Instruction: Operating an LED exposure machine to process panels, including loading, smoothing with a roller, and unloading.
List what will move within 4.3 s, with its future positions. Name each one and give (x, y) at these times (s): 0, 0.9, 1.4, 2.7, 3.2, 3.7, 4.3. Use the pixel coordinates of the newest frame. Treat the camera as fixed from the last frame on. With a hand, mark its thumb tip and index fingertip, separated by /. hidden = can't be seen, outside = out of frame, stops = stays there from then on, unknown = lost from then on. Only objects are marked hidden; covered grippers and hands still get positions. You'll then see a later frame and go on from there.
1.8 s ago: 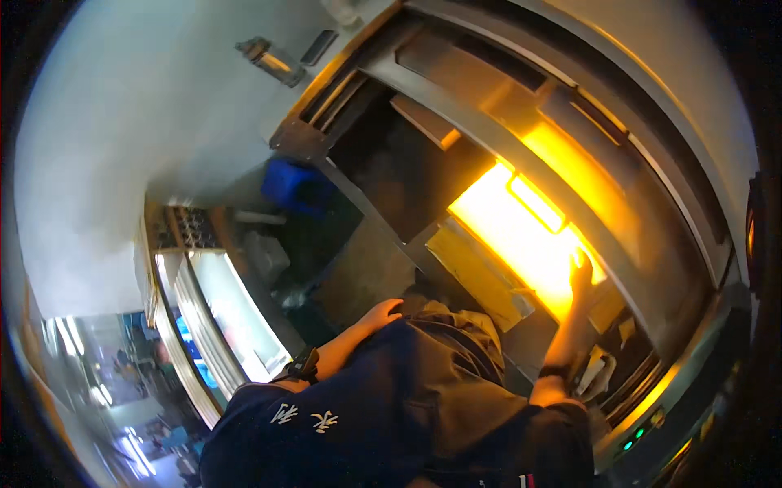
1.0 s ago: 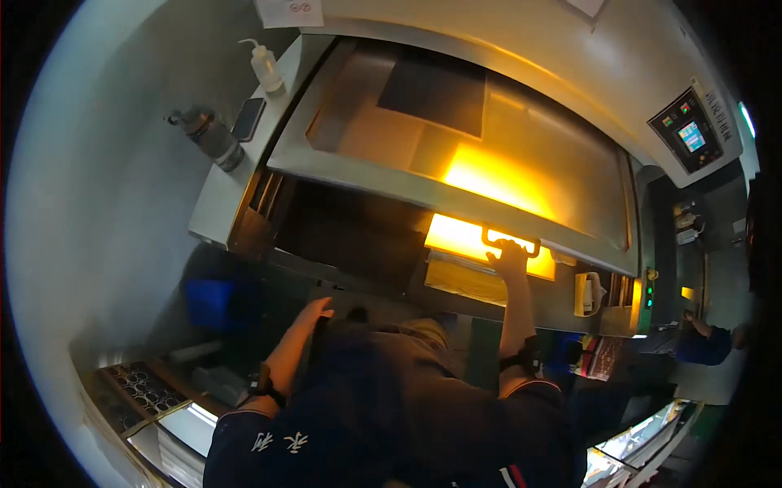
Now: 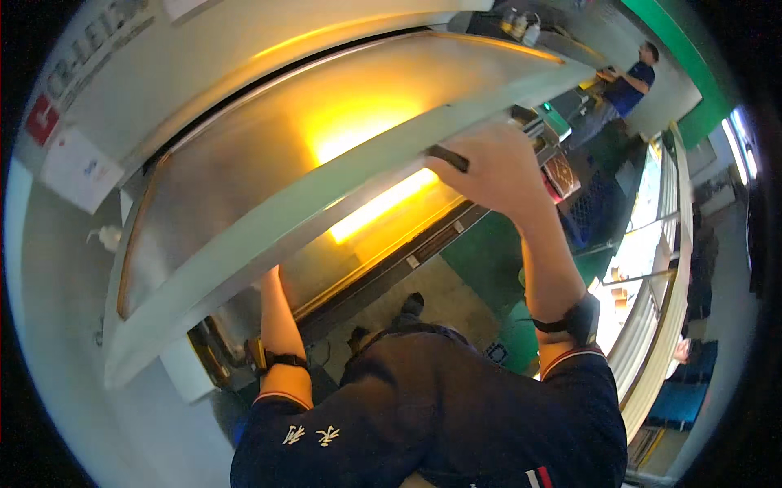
glass exposure tray with hinged lid and black handle: (330, 152) outside (305, 39) (305, 39) (305, 39) (305, 39) (225, 111)
dark glossy panel: (237, 160) (238, 212) (273, 184) outside outside hidden hidden
dark glossy panel: hidden hidden hidden outside (528, 402) (288, 208) (256, 187)
left hand: (270, 243)/(244, 246) (218, 259)/(215, 267) (249, 236)/(250, 239) outside (500, 372)/(502, 370) (306, 246)/(310, 245) (296, 255)/(279, 233)
right hand: (428, 166)/(446, 146) outside (428, 128)/(449, 89) (460, 485)/(454, 475) (425, 434)/(423, 426) (424, 330)/(422, 323) (477, 30)/(481, 2)

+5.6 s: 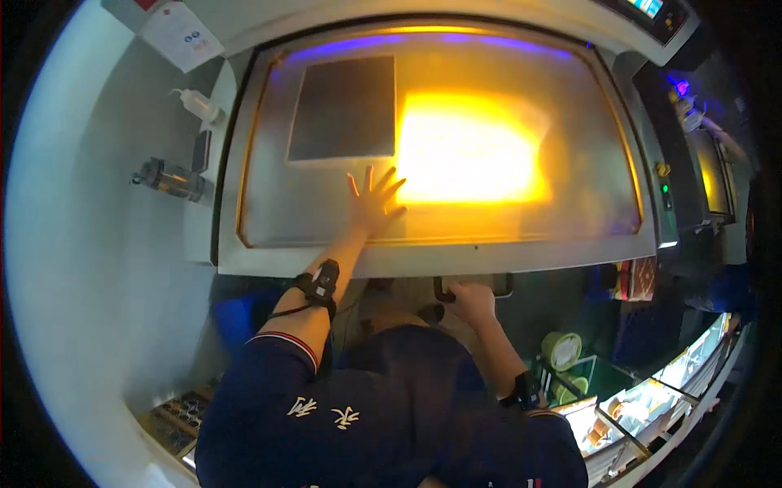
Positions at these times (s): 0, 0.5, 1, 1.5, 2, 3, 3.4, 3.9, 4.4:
glass exposure tray with hinged lid and black handle: (440, 146) (458, 147) stops
yellow squeegee with blue edge: hidden hidden hidden (540, 368) (500, 268) (339, 60) (340, 80) (356, 207) (377, 172)
right hand: (444, 308)/(455, 297) (476, 278)/(473, 269) (493, 286)/(492, 276) (509, 399)/(514, 392) (569, 308)/(562, 287) (390, 54)/(371, 44) (388, 80)/(371, 68) (409, 217)/(389, 190) (439, 179)/(417, 159)

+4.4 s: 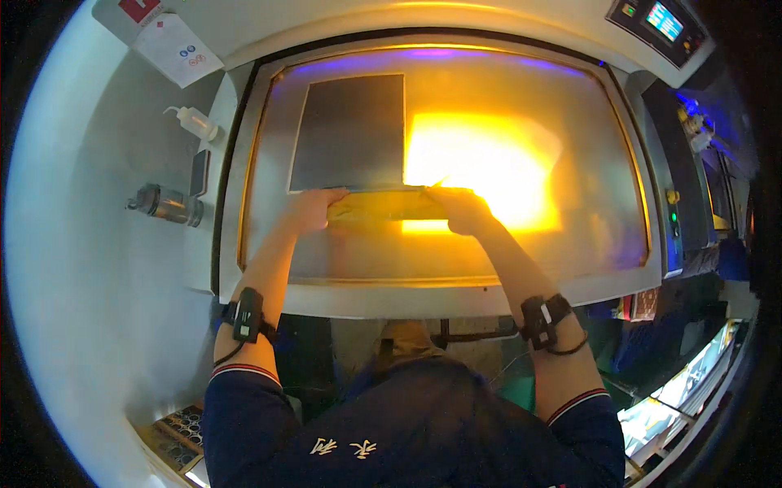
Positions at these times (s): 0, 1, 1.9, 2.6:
glass exposure tray with hinged lid and black handle: (440, 165) (440, 165) (440, 165) (473, 172)
yellow squeegee with blue edge: (385, 204) (384, 110) (458, 346) hidden
left hand: (322, 215)/(346, 190) (325, 110)/(344, 91) (421, 372)/(443, 353) (419, 314)/(417, 303)
right hand: (450, 212)/(428, 189) (438, 105)/(415, 90) (522, 365)/(513, 347) (572, 350)/(569, 340)

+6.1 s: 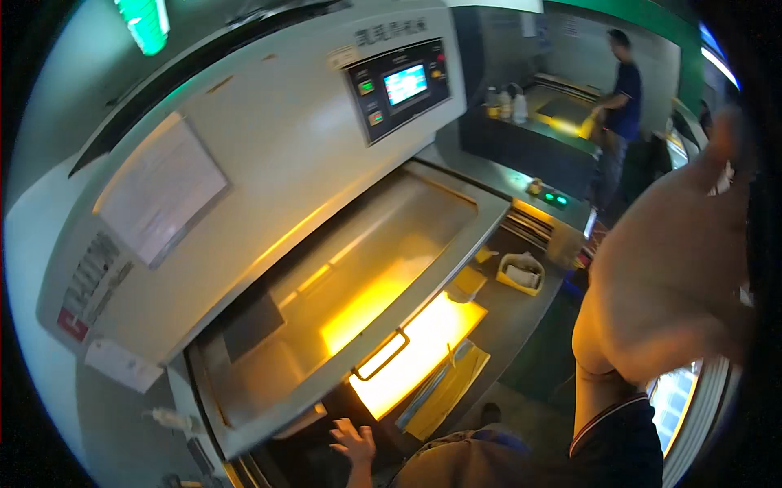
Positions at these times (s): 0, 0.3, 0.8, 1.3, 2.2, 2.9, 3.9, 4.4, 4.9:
glass exposure tray with hinged lid and black handle: hidden hidden (332, 314) (365, 333) (353, 351) (342, 317) (391, 221) stops
dark glossy panel: hidden hidden (255, 349) (255, 349) hidden hidden (286, 400) (331, 371) (547, 431)
light grey panel: hidden hidden (321, 300) (321, 300) hidden (418, 359) (565, 420) (689, 418) (701, 403)
left hand: (369, 432)/(344, 424) (425, 463)/(415, 453) (386, 472)/(378, 465) (412, 479)/(409, 469) outside/(242, 441) (180, 470)/(182, 421) (287, 444)/(285, 449) (325, 416)/(319, 414) (455, 464)/(465, 451)
right hand: (670, 282)/(698, 174) (448, 375)/(442, 358) (405, 378)/(396, 363) (467, 429)/(477, 411) (450, 369)/(451, 342) (461, 332)/(470, 301) (572, 472)/(570, 469) (652, 441)/(645, 438) outside

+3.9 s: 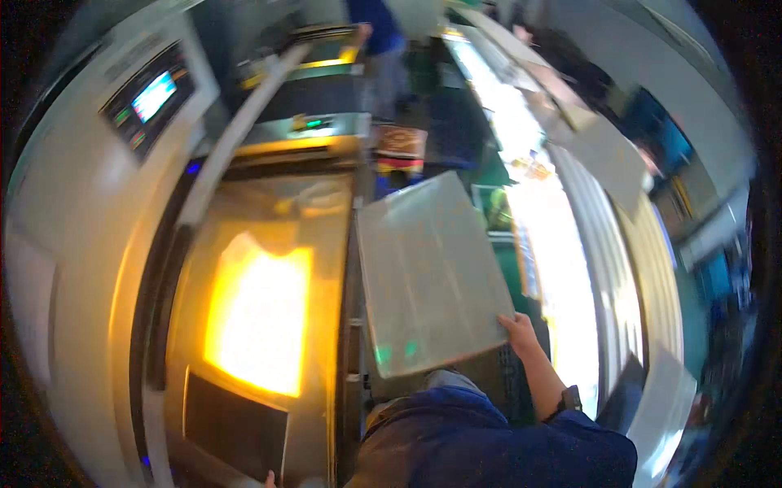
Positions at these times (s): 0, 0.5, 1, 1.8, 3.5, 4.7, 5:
dark glossy panel: (235, 429) (234, 373) (433, 296) (583, 409) (624, 416) hidden hidden
light grey panel: (430, 274) (581, 214) (585, 197) (585, 197) (585, 197) hidden hidden
pale patterned panel: (607, 161) (607, 161) (607, 161) (607, 161) (571, 233) (287, 439) (286, 434)
pale patterned panel: (662, 415) (662, 415) (662, 415) (662, 415) (625, 293) (312, 324) (298, 317)
left hand: (271, 465)/(276, 471) (260, 414)/(259, 418) (378, 374)/(378, 359) (498, 361)/(495, 346) (562, 249)/(553, 245) (280, 483)/outside (304, 465)/(285, 477)
right hand: (499, 317)/(497, 316) (562, 252)/(554, 255) (494, 352)/(483, 360) (569, 459)/(563, 455) (593, 385)/(588, 378) (377, 291)/(367, 286) (333, 304)/(317, 284)

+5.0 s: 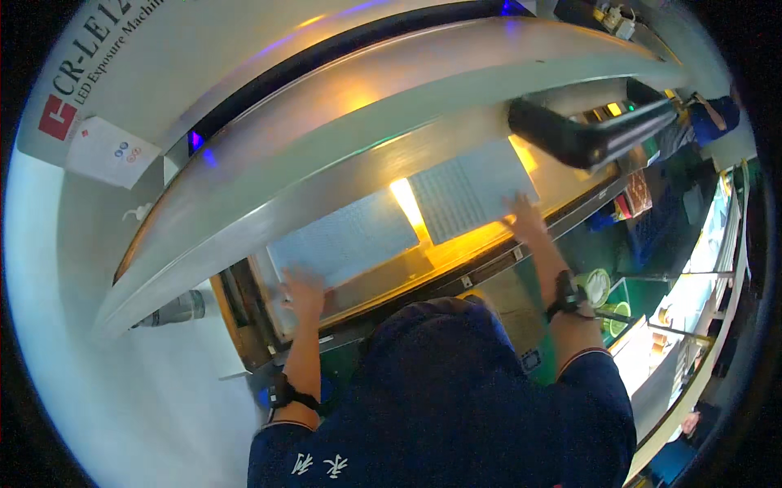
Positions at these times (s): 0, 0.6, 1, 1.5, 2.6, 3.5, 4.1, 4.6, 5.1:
glass exposure tray with hinged lid and black handle: (367, 128) (367, 128) (373, 181) (406, 174) stops
yellow squeegee with blue edge: hidden hidden hidden hidden hidden (556, 253) (375, 297) (295, 134) (300, 168)
pale patterned panel: (342, 242) (350, 246) (338, 221) (324, 192) stops
pale patterned panel: (473, 189) (438, 135) stops
left hand: (318, 276)/(290, 265) (339, 278)/(315, 261) (357, 293)/(341, 278) (424, 238)/(407, 220) (404, 240)/(384, 218) (330, 258)/(310, 240) (334, 324)/(333, 294) (262, 160)/(267, 136) (268, 203)/(268, 175)
right hand: (506, 217)/(514, 191) (518, 181)/(558, 154) (594, 187)/(611, 173) (501, 307)/(507, 296) (519, 266)/(516, 258) (585, 318)/(583, 303) (422, 278)/(399, 266) (338, 118)/(319, 111) (343, 157)/(321, 145)

